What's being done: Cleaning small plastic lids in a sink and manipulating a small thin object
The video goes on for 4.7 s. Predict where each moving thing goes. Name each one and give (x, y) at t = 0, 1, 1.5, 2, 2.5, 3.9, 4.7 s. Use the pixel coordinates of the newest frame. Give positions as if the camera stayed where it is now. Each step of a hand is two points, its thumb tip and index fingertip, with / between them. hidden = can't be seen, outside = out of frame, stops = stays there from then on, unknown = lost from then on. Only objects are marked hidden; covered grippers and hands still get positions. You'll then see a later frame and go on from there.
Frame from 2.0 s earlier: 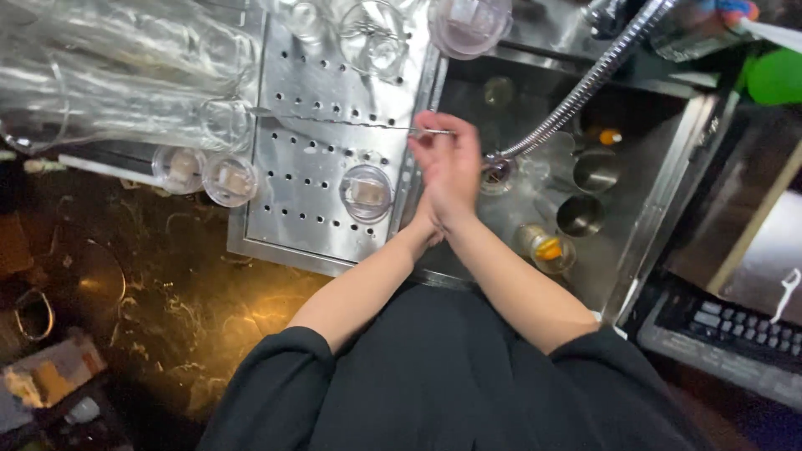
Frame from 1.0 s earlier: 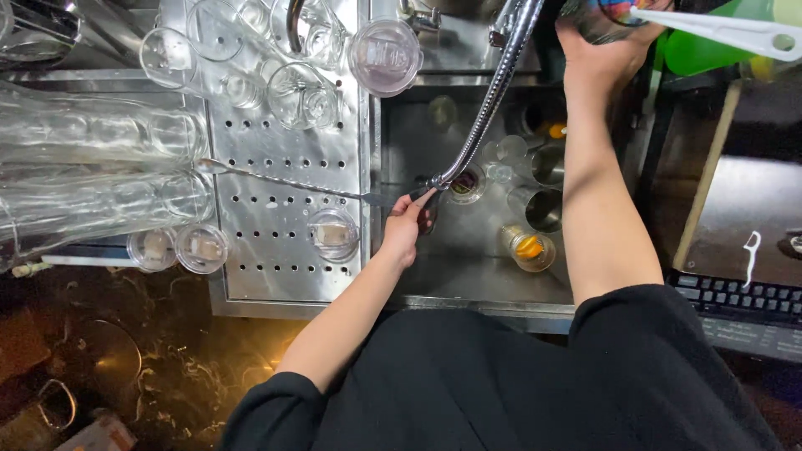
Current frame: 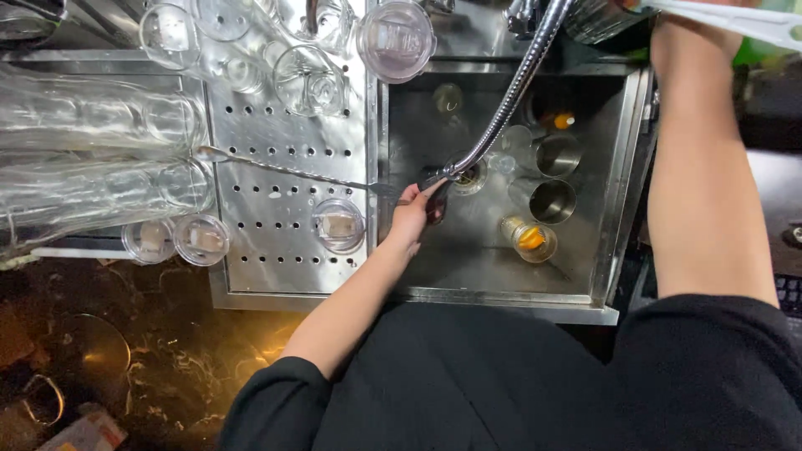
pink scrub brush: hidden (475, 225) (481, 222) (479, 239) (478, 222) (456, 228) (501, 205)
thin clear gasket ring: hidden (451, 222) (458, 246) (453, 224) (446, 221) hidden (456, 211)
left hand: (431, 190)/(434, 185) (445, 210)/(444, 215) (467, 235)/(465, 234) (450, 221)/(451, 228) (436, 219)/(438, 224) (431, 212)/(433, 219) (430, 211)/(437, 218)
right hand: (691, 9)/outside (491, 246)/(495, 220) (482, 224)/(480, 214) (484, 254)/(469, 215) (470, 239)/(472, 222) (457, 227)/(456, 210) (489, 208)/(506, 180)

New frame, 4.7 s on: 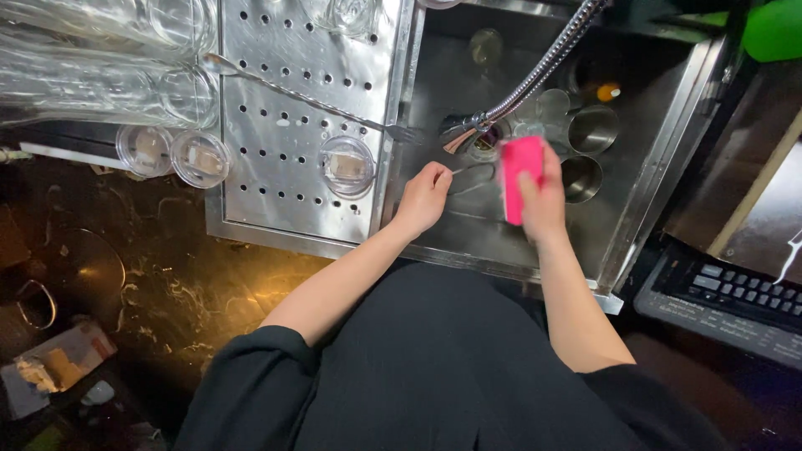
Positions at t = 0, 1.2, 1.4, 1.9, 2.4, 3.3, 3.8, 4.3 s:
pink scrub brush: (521, 178) (508, 174) (481, 207) (482, 199) (472, 189) (479, 221) (475, 226) (465, 199)
thin clear gasket ring: (472, 178) (478, 199) hidden hidden hidden (466, 241) (452, 228) (438, 215)
left hand: (445, 173)/(450, 182) (460, 182)/(468, 189) (463, 181)/(471, 181) (450, 176)/(447, 189) (437, 187)/(438, 196) (446, 200)/(451, 200) (441, 202)/(441, 216) (430, 205)/(430, 216)
right hand: (508, 180)/(532, 151) (496, 194)/(512, 156) (478, 219)/(482, 174) (472, 219)/(480, 175) (460, 208)/(473, 174) (481, 245)/(476, 211) (472, 249)/(457, 207) (455, 215)/(464, 192)

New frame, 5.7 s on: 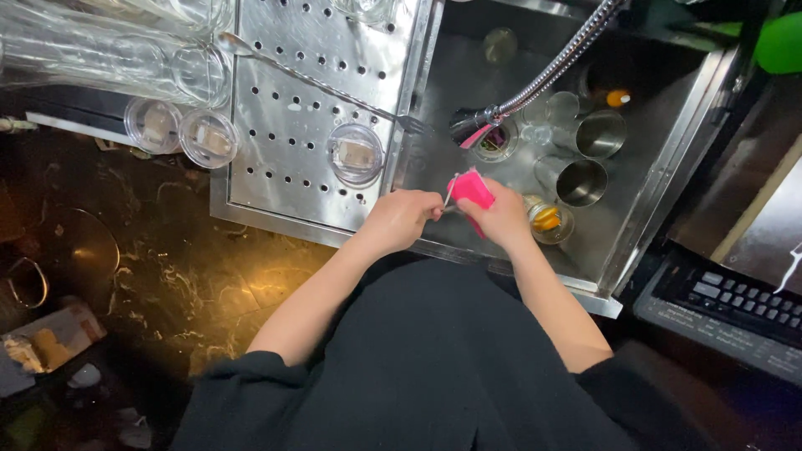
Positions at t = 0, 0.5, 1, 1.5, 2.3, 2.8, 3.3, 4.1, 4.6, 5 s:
pink scrub brush: (471, 195) (473, 221) (522, 222) (468, 217) (472, 212) (483, 237) (501, 218) (411, 207) (402, 187) (414, 189)
thin clear gasket ring: (449, 209) (445, 195) (440, 215) (439, 209) (437, 198) (444, 212) (435, 194) (390, 193) (390, 206) (398, 214)
left hand: (431, 207)/(433, 220) (434, 183)/(431, 201) (435, 188)/(429, 206) (434, 200)/(432, 213) (431, 196)/(428, 211) (440, 196)/(431, 216) (429, 177)/(425, 198) (380, 183)/(381, 181) (382, 191)/(386, 183) (391, 187)/(395, 182)
right hand: (457, 207)/(470, 186) (463, 245)/(465, 188) (524, 246)/(497, 210) (465, 241)/(456, 200) (463, 224)/(467, 188) (479, 270)/(458, 226) (481, 243)/(479, 193) (414, 225)/(405, 181) (411, 203)/(401, 158) (416, 205)/(419, 155)

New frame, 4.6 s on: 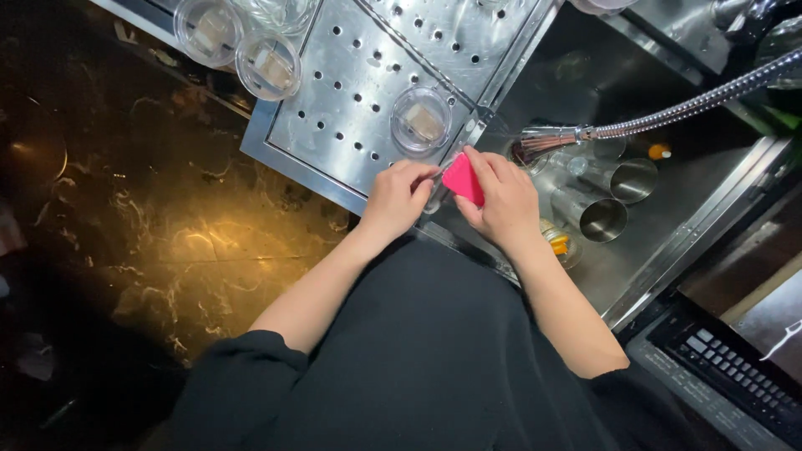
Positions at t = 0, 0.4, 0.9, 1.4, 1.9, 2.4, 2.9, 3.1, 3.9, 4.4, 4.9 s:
pink scrub brush: (462, 179) (480, 185) (477, 188) (484, 183) (594, 201) (750, 159) outside outside outside stops
thin clear gasket ring: (435, 194) (444, 204) (446, 222) (465, 216) (484, 210) (492, 177) (496, 173) (498, 171) (505, 164) hidden hidden
chrome faucet handle: hidden hidden hidden hidden hidden hidden (702, 17) (702, 17) (684, 16) (687, 18) (690, 19)
left hand: (431, 177)/(438, 170) (445, 176)/(449, 172) (459, 187)/(475, 179) (460, 190)/(471, 179) (479, 193)/(489, 189) (490, 156)/(493, 164) (500, 151)/(521, 151) (492, 159)/(497, 163) (495, 137)/(503, 153) (510, 160)/(515, 156) (502, 162)/(503, 177)
right hand: (458, 197)/(467, 150) (467, 200)/(492, 153) (466, 200)/(499, 157) (474, 195)/(507, 153) (578, 206)/(629, 174) (791, 140)/outside outside outside (677, 69)/(690, 29) (544, 163)/(539, 136) (544, 183)/(568, 140)

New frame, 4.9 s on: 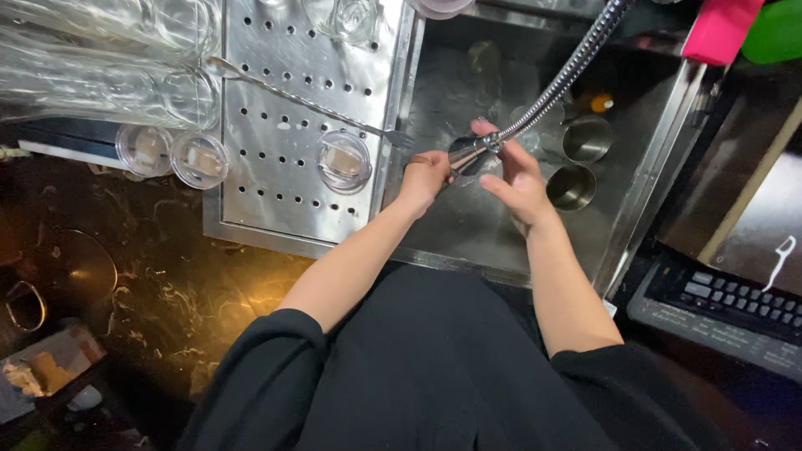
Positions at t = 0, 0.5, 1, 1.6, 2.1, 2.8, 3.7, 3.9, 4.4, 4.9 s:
left hand: (449, 164)/(454, 177) (452, 178)/(442, 165) (462, 187)/(464, 180) (460, 177)/(459, 194) (467, 188)/(436, 174) (460, 183)/(439, 183) (462, 182)/(450, 180) (455, 180)/(454, 183) (466, 174)/(442, 168) (465, 176)/(455, 173)
right hand: (473, 177)/(482, 131) (460, 164)/(474, 141) (465, 182)/(461, 177) (471, 176)/(468, 182) (461, 176)/(461, 184) (461, 183)/(459, 183) (470, 168)/(468, 169) (473, 170)/(472, 173) (471, 173)/(469, 180) (474, 175)/(473, 182)

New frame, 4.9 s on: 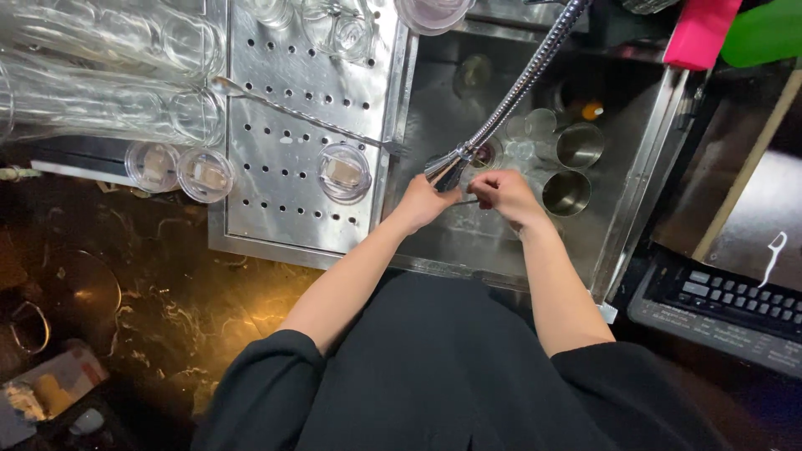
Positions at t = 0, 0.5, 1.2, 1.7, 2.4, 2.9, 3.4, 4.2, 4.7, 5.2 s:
thin clear gasket ring: (465, 197) (465, 197) (467, 200) (464, 205) (465, 200) (465, 198) (467, 204) (463, 207) (458, 212) (456, 211)
left hand: (462, 185)/(452, 183) (452, 187)/(462, 190) (464, 194)/(463, 201) (455, 198)/(458, 204) (460, 191)/(444, 184) (459, 194)/(463, 206) (460, 197)/(465, 207) (453, 206)/(451, 213) (443, 206)/(446, 218) (450, 204)/(438, 219)
right hand: (471, 184)/(469, 191) (475, 182)/(473, 187) (472, 185)/(472, 190) (468, 190)/(467, 196) (469, 181)/(469, 188) (474, 181)/(472, 190) (470, 188)/(471, 198) (470, 192)/(468, 201) (465, 195)/(460, 196) (461, 206)/(457, 195)

